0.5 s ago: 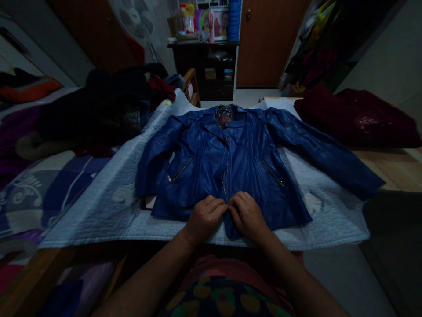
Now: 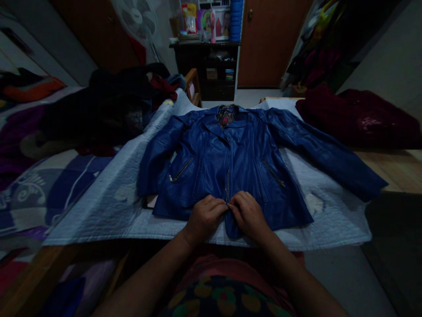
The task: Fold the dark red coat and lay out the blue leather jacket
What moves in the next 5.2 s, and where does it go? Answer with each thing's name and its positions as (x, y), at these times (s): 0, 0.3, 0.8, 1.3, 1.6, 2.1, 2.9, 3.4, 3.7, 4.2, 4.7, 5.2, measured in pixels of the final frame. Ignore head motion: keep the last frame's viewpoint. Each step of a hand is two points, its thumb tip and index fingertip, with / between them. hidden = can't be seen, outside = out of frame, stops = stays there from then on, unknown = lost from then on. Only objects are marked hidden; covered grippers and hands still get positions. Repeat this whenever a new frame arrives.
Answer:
right hand: (231, 204)/(231, 208) (231, 203)/(230, 206) (231, 205)/(228, 203) (236, 232)/(230, 204) (230, 215)/(229, 201) (233, 206)/(230, 203) (231, 204)/(228, 205) (232, 206)/(227, 199) (232, 206)/(226, 202) (232, 209)/(228, 206) (237, 210)/(231, 208) (234, 205)/(229, 207)

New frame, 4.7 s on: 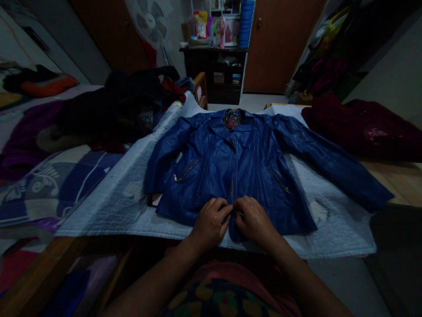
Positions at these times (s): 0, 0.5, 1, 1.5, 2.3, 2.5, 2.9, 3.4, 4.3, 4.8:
left hand: (229, 217)/(235, 208) (229, 217)/(234, 214) (231, 220)/(231, 210) (232, 227)/(234, 216) (225, 224)/(234, 215) (224, 225)/(235, 215) (224, 225)/(236, 214) (236, 209)/(234, 203) (228, 197)/(233, 191) (232, 194)/(235, 189)
right hand: (240, 213)/(234, 210) (238, 208)/(233, 210) (235, 206)/(231, 207) (235, 206)/(233, 211) (234, 204)/(234, 208) (234, 201)/(234, 205) (234, 189)/(234, 192) (236, 184)/(234, 185) (235, 173)/(235, 175) (236, 173)/(234, 174)

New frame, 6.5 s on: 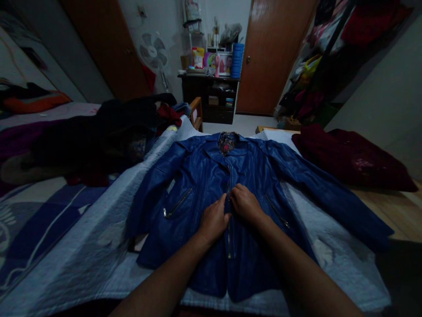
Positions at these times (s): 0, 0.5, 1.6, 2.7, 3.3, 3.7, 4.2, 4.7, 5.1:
left hand: (229, 214)/(226, 195) (230, 214)/(228, 195) (226, 188)/(228, 182) (230, 192)/(228, 179) (231, 192)/(228, 179) (234, 191)/(227, 177) (235, 212)/(236, 197) (256, 228)/(264, 221) (280, 228)/(289, 221)
right hand: (231, 196)/(232, 198) (232, 185)/(232, 185) (232, 181)/(232, 182) (233, 167)/(233, 166) (233, 163)/(233, 162) (233, 173)/(231, 168) (238, 207)/(231, 195) (283, 217)/(279, 207) (290, 224)/(290, 215)

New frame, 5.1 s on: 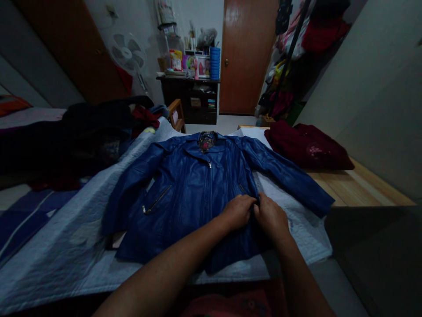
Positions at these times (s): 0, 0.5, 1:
left hand: (250, 209)/(257, 203) (248, 208)/(251, 206) (244, 205)/(247, 206)
right hand: (257, 205)/(258, 198) (258, 206)/(256, 206) (248, 207)/(246, 204)

